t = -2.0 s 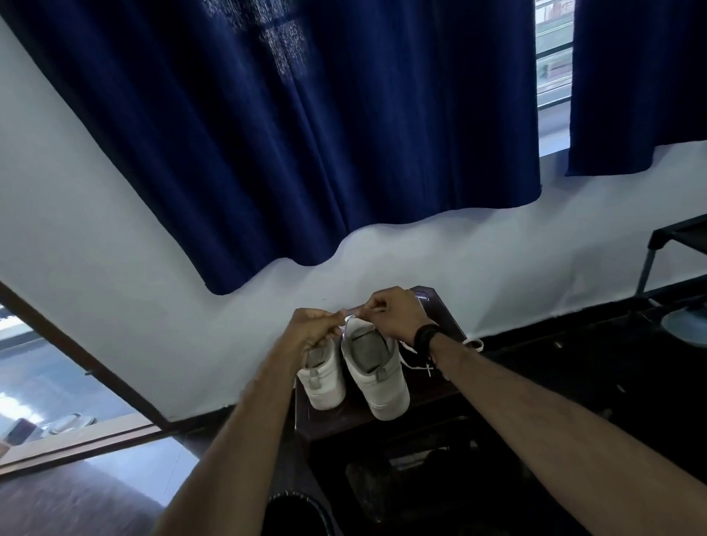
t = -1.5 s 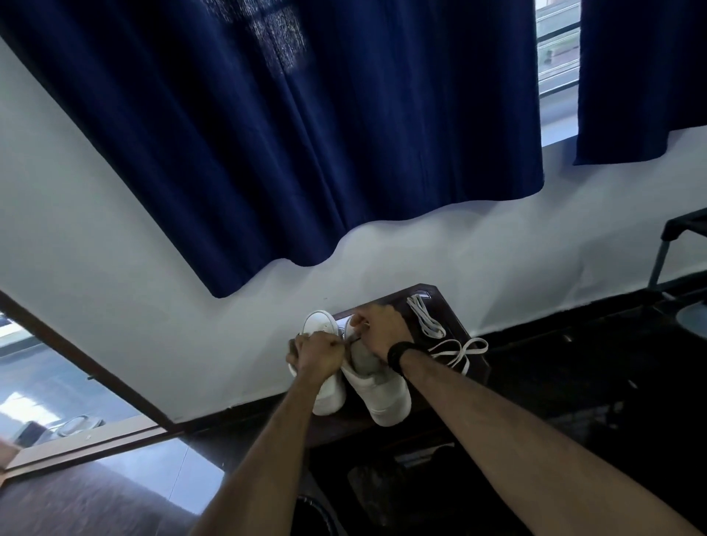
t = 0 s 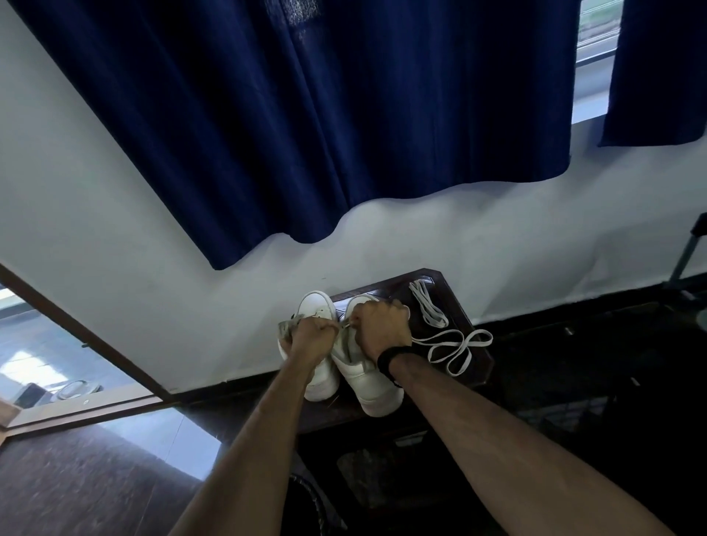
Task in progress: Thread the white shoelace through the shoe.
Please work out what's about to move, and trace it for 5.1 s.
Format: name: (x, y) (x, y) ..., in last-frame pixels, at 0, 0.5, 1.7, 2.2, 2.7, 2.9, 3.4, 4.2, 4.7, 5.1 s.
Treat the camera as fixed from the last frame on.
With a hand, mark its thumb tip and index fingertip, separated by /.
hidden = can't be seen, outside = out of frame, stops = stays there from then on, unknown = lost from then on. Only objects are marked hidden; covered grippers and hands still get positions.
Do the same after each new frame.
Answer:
white sneaker: (369, 367) (368, 370) (365, 365) (364, 365) (368, 362) (365, 362) (369, 361) (367, 361) (365, 360) (360, 379)
loose white shoelace: (447, 347) (447, 348) (440, 353) (441, 352) (444, 353) (293, 306) (445, 353) (442, 354) (434, 342) (396, 307)
left hand: (334, 330)/(347, 335) (334, 327)/(342, 339) (297, 293)/(296, 297) (248, 302)/(239, 295) (300, 310)/(311, 307) (227, 291)/(234, 288) (334, 327)/(333, 339) (334, 328)/(335, 342) (337, 342)/(334, 348) (358, 269)/(387, 283)
right hand: (360, 313)/(359, 312) (355, 316)/(355, 318) (365, 329)/(366, 313) (368, 329)/(368, 309) (368, 330)/(373, 299) (371, 330)/(372, 292) (368, 327)/(376, 302) (393, 295)/(397, 303) (396, 290)/(395, 300) (365, 250)/(351, 257)

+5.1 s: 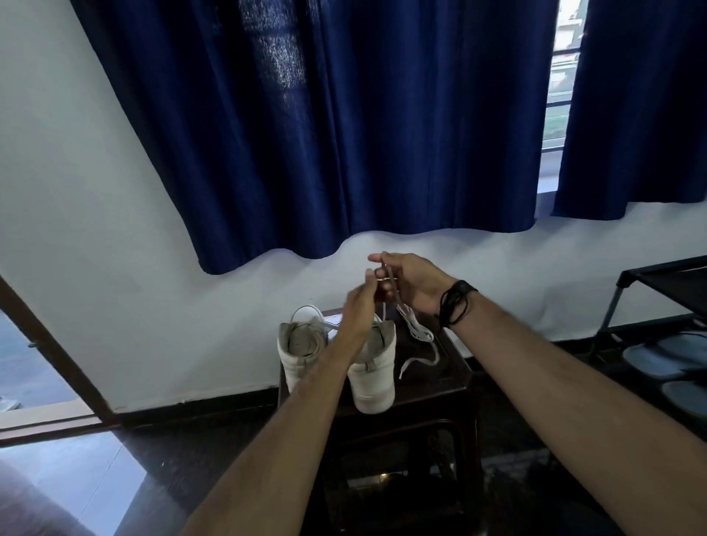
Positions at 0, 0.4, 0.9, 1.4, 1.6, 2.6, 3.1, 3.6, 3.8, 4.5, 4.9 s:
loose white shoelace: (402, 307) (381, 309) (401, 338) (401, 356) (406, 384) (432, 367) stops
left hand: (374, 272)/(395, 288) (343, 292)/(339, 310) (374, 296)/(362, 308) (349, 323)/(338, 332) (340, 328)/(339, 338) (341, 332)/(344, 336) (352, 325)/(338, 335) (345, 336)/(352, 334) (340, 339)/(347, 333) (334, 338)/(343, 331) (333, 338)/(346, 333)
right hand: (382, 257)/(367, 263) (435, 289)/(419, 296) (374, 291)/(364, 305) (370, 304)/(362, 305) (356, 317)/(349, 320) (365, 324)/(363, 322) (369, 324)/(370, 320) (366, 323)/(365, 321) stops

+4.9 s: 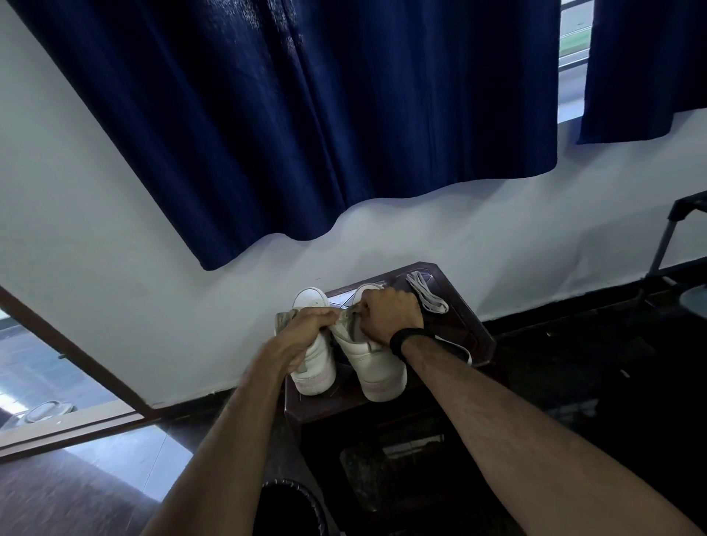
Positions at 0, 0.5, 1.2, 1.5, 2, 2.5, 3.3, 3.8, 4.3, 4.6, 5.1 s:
loose white shoelace: (451, 344) (354, 313) (350, 311) (343, 309) (338, 309) (327, 312) (299, 311) (336, 311) stops
left hand: (333, 322)/(348, 316) (342, 314)/(345, 317) (342, 314)/(346, 318) (330, 324)/(343, 321) (311, 310)/(326, 307) (317, 316)/(307, 325) (242, 319)/(235, 317) (313, 312)/(323, 311) (320, 315)/(329, 305) (318, 312)/(324, 318) (312, 302)/(300, 317)
right hand: (365, 305)/(367, 301) (366, 315)/(362, 309) (364, 314)/(359, 312) (354, 305)/(356, 306) (341, 322)/(357, 325) (349, 319)/(370, 330) (355, 321)/(370, 326) (356, 322)/(374, 329) (351, 321)/(372, 324) (348, 325)/(375, 334) (357, 330)/(374, 304)

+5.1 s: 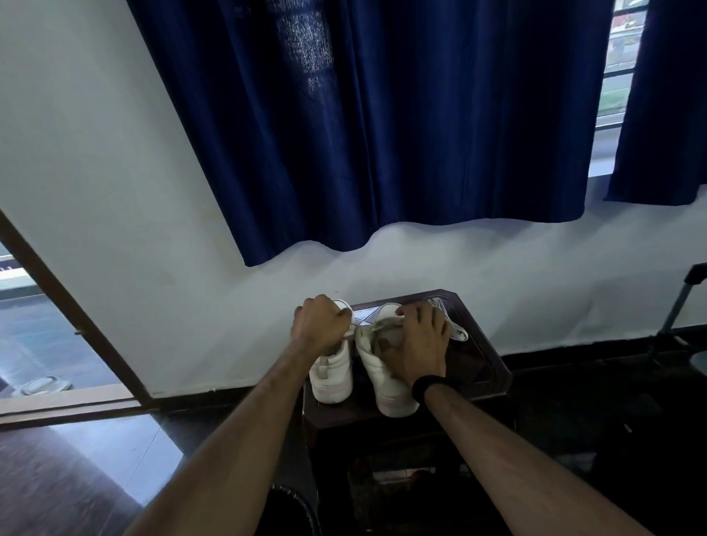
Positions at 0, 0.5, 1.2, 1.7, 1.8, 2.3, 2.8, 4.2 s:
white sneaker: (387, 364) (386, 360) (393, 365) (393, 365) (393, 365) (393, 365) (394, 361) (401, 363)
loose white shoelace: (362, 325) (359, 323) (345, 319) (393, 348) (381, 307) (380, 319) (385, 312) (318, 342)
left hand: (342, 313)/(330, 325) (357, 313)/(363, 323) (355, 275)/(362, 270) (406, 281)/(407, 300) (383, 280)/(386, 302) (380, 292)/(391, 300) (374, 303)/(387, 311) (397, 318)/(395, 317)
right hand: (381, 346)/(400, 323) (387, 354)/(413, 318) (369, 306)/(356, 320) (391, 283)/(393, 308) (395, 281)/(399, 305) (385, 299)/(383, 312) (415, 327)/(416, 327) (410, 324)/(414, 325)

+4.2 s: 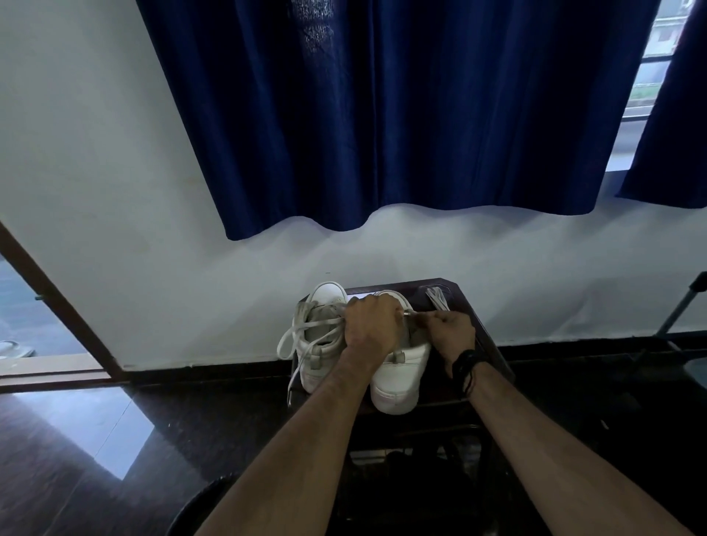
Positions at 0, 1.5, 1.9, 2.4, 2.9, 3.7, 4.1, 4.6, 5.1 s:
loose white shoelace: (309, 328) (314, 328) (313, 328) (422, 312) (448, 303) (411, 315) (436, 335) (412, 314) (418, 317)
left hand: (398, 308)/(395, 306) (409, 305)/(397, 309) (411, 309)/(402, 313) (415, 309)/(401, 310) (393, 320)/(395, 310) (391, 324)/(388, 306) (393, 321)/(390, 302) (393, 313)/(391, 307) (389, 312)/(384, 307)
right hand: (412, 314)/(415, 316) (423, 319)/(414, 319) (436, 307)/(420, 314) (453, 303)/(442, 307) (506, 288)/(491, 288) (440, 328)/(428, 320) (463, 351)/(472, 350) (436, 325)/(423, 322) (438, 330)/(426, 323)

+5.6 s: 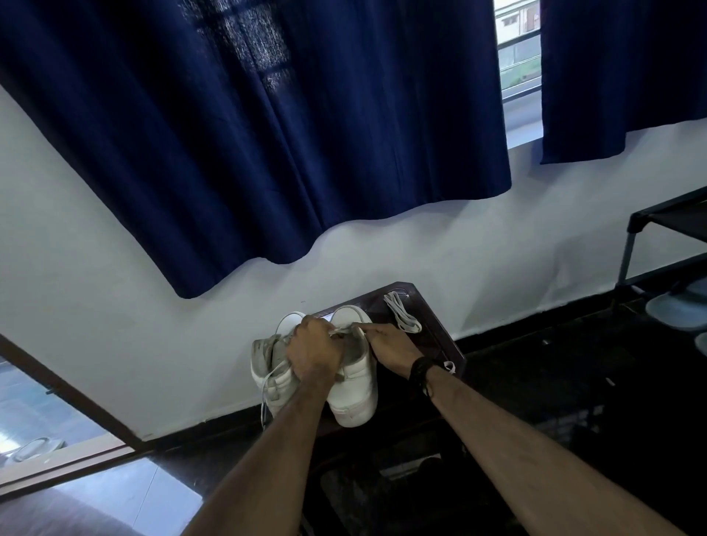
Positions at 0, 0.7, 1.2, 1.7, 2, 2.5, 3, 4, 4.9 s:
white sneaker: (352, 367) (352, 365) (346, 366) (345, 366) (344, 366) (334, 377) (332, 377) (332, 377) (352, 369)
loose white shoelace: (346, 330) (349, 329) (335, 331) (324, 336) (310, 339) (273, 339) (362, 345) (330, 339) (356, 329)
left hand: (332, 333)/(332, 326) (333, 332)/(329, 326) (318, 345)/(311, 342) (320, 351)/(312, 351) (314, 351)/(304, 345) (281, 306)/(286, 314) (262, 327)/(240, 325) (328, 311)/(333, 332) (341, 324)/(348, 321)
right hand: (365, 333)/(347, 330) (355, 333)/(354, 344) (362, 339)/(367, 329) (364, 346)/(366, 331) (363, 347)/(366, 331) (315, 320)/(308, 325) (344, 315)/(338, 339) (328, 319)/(325, 320) (377, 333)/(366, 333)

